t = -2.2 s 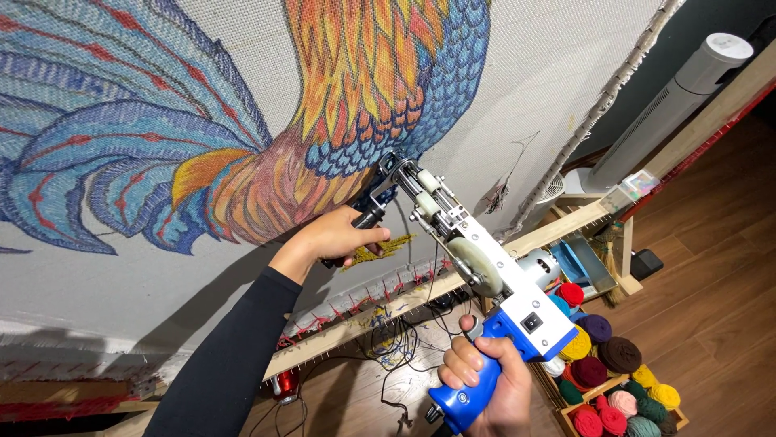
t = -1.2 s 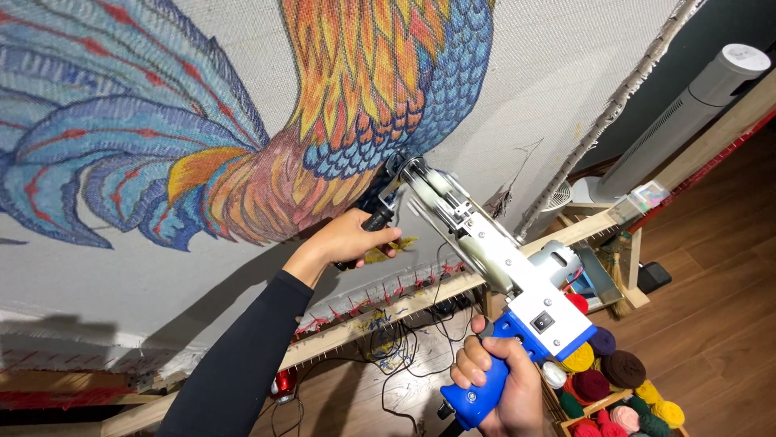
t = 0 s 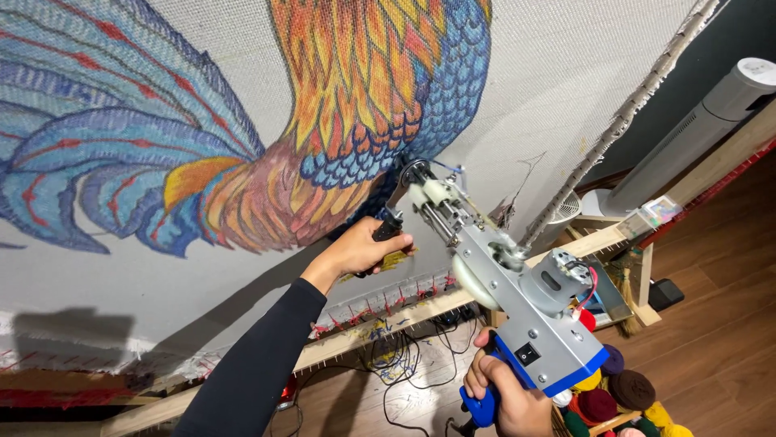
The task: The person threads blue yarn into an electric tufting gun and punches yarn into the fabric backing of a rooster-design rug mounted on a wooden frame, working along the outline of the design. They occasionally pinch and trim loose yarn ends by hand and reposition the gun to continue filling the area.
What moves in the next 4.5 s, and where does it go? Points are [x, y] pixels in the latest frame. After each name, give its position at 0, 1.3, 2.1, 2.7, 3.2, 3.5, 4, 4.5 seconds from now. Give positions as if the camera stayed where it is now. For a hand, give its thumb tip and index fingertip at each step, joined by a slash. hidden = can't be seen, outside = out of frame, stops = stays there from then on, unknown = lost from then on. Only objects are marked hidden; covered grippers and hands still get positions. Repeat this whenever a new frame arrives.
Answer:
blue and silver tufting gun: [509, 291] [635, 330] [577, 333] [533, 333] [517, 329] [518, 332] [497, 316] [474, 298]
left hand: [412, 239]/[407, 250] [404, 196]/[424, 197] [474, 287]/[476, 272] [424, 307]/[416, 309] [399, 308]/[391, 305] [398, 309]/[388, 301] [390, 292]/[382, 279] [377, 254]/[361, 254]
right hand: [486, 359]/[482, 340] [624, 417]/[607, 395] [585, 431]/[551, 377] [527, 427]/[499, 376] [510, 424]/[481, 377] [508, 425]/[479, 378] [479, 400]/[455, 362] [445, 375]/[431, 352]

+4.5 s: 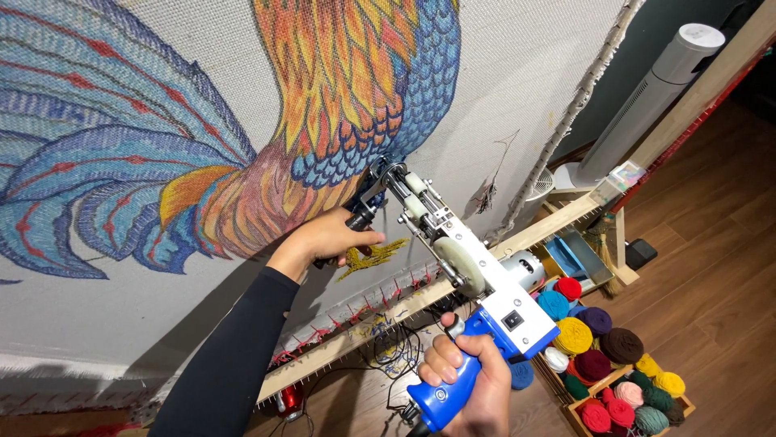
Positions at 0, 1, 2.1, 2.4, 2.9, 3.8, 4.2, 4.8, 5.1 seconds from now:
blue and silver tufting gun: [480, 267] [496, 264] [562, 291] [599, 296] [625, 299] [604, 305] [583, 303] [546, 298] [537, 297]
left hand: [383, 240]/[367, 244] [403, 227]/[395, 239] [456, 247]/[455, 223] [485, 247]/[491, 254] [401, 177]/[414, 178] [467, 257]/[455, 216] [468, 264]/[473, 263] [434, 285]/[429, 290] [433, 283]/[422, 294]
right hand: [464, 338]/[448, 320] [479, 337]/[470, 321] [562, 366]/[555, 326] [599, 372]/[578, 339] [625, 380]/[597, 326] [613, 389]/[575, 338] [596, 386]/[556, 341] [555, 380]/[520, 344] [545, 382]/[509, 348]

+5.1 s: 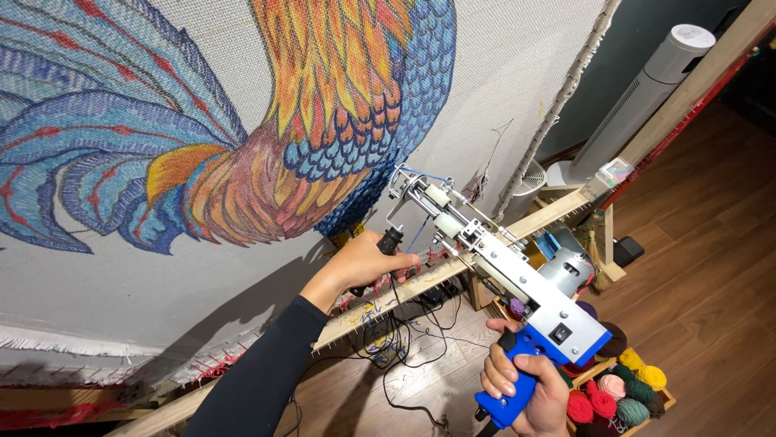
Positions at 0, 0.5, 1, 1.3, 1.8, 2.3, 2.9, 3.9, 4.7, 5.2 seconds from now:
blue and silver tufting gun: [518, 274] [516, 275] [511, 271] [513, 275] [514, 282] [513, 275] [498, 264] [496, 244] stops
left hand: [417, 261]/[406, 272] [418, 261]/[400, 273] [414, 255]/[392, 262] [414, 261]/[390, 267] [417, 267]/[388, 273] [415, 260]/[390, 268] [398, 242]/[374, 245] [393, 212]/[380, 220] [408, 207]/[392, 223] [410, 202]/[394, 210]
right hand: [522, 355]/[490, 324] [522, 356]/[487, 325] [514, 352]/[483, 321] [517, 359]/[484, 329] [523, 366]/[488, 335] [519, 361]/[486, 331] [495, 344]/[464, 315] [488, 315]/[467, 298] [482, 321]/[472, 300] [485, 320]/[477, 302]

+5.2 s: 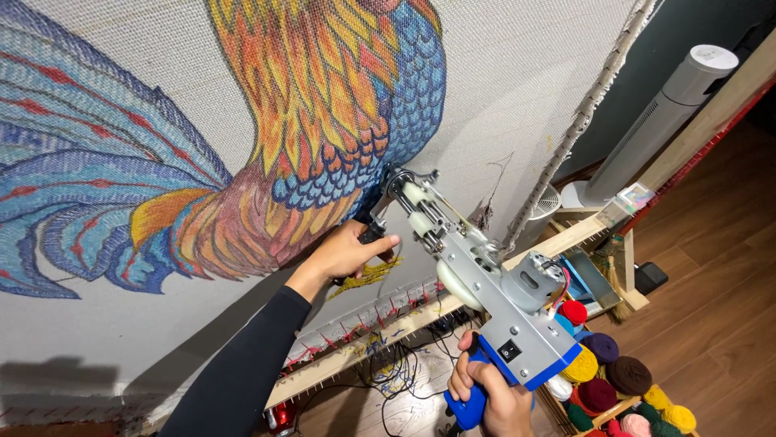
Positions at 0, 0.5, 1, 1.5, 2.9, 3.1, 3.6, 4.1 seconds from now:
blue and silver tufting gun: [487, 289] [519, 305] [582, 314] [635, 316] [597, 325] [578, 319] [539, 313] [525, 312]
left hand: [397, 240]/[384, 246] [437, 258]/[431, 232] [480, 256]/[475, 256] [403, 201]/[412, 200] [472, 286]/[478, 286] [458, 286]/[461, 291] [429, 295]/[423, 304] [417, 299]/[409, 304]
right hand: [472, 366]/[465, 345] [517, 386]/[503, 346] [587, 405]/[578, 333] [635, 411]/[602, 340] [616, 424]/[569, 365] [589, 412]/[548, 358] [549, 402]/[513, 353] [534, 398]/[499, 350]

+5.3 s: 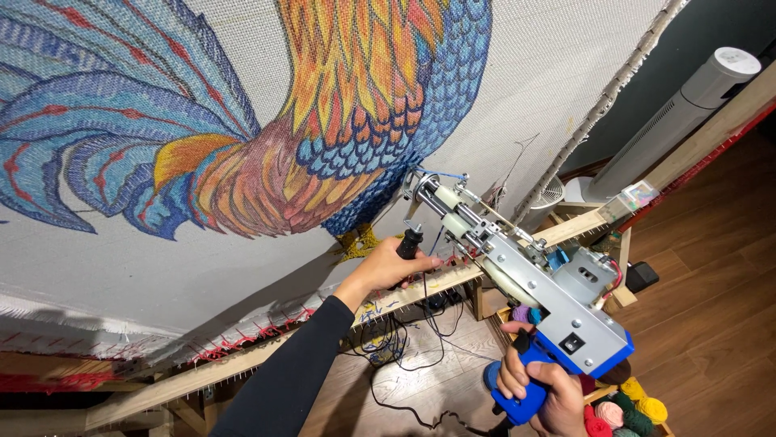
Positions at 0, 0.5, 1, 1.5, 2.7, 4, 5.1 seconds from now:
blue and silver tufting gun: [533, 285] [502, 275] [499, 276] [541, 294] [641, 315] [577, 290] outside
blue yarn strand: [435, 240] [435, 240] [435, 240] [435, 240] [435, 240] [435, 240] [419, 354]
left hand: [438, 263]/[421, 270] [424, 233]/[424, 240] [428, 224]/[421, 238] [461, 242]/[453, 233] [447, 194]/[465, 194] [482, 291]/[485, 301] outside
right hand: [535, 369]/[505, 326] [489, 343]/[473, 311] [483, 338]/[473, 325] [535, 369]/[512, 323] [645, 406]/[598, 346] [656, 355]/[638, 332] [701, 348]/[712, 355]

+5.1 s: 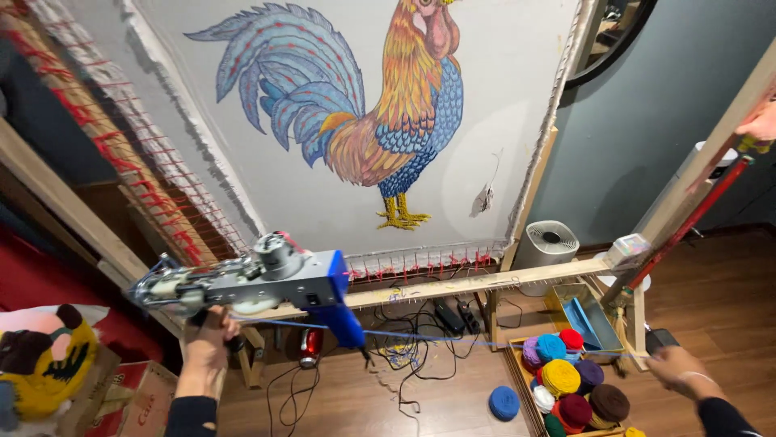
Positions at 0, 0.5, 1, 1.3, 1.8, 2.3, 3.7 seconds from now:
blue and silver tufting gun: [257, 289] [268, 347] [295, 362] [319, 341] [380, 322] [494, 280] [535, 154]
blue yarn strand: [418, 337] [344, 393] [480, 156] [455, 267] hidden hidden [446, 179]
left hand: [220, 306]/[220, 322] [228, 372]/[231, 392] [250, 386]/[246, 410] [267, 372]/[266, 395] [320, 338]/[329, 349] [408, 283]/[408, 271] [464, 149]/[464, 154]
right hand: [641, 357]/[654, 369] [603, 218]/[594, 209] outside [473, 254]/[461, 246] [452, 381]/[446, 363] [528, 323]/[523, 321] [551, 189]/[544, 187]

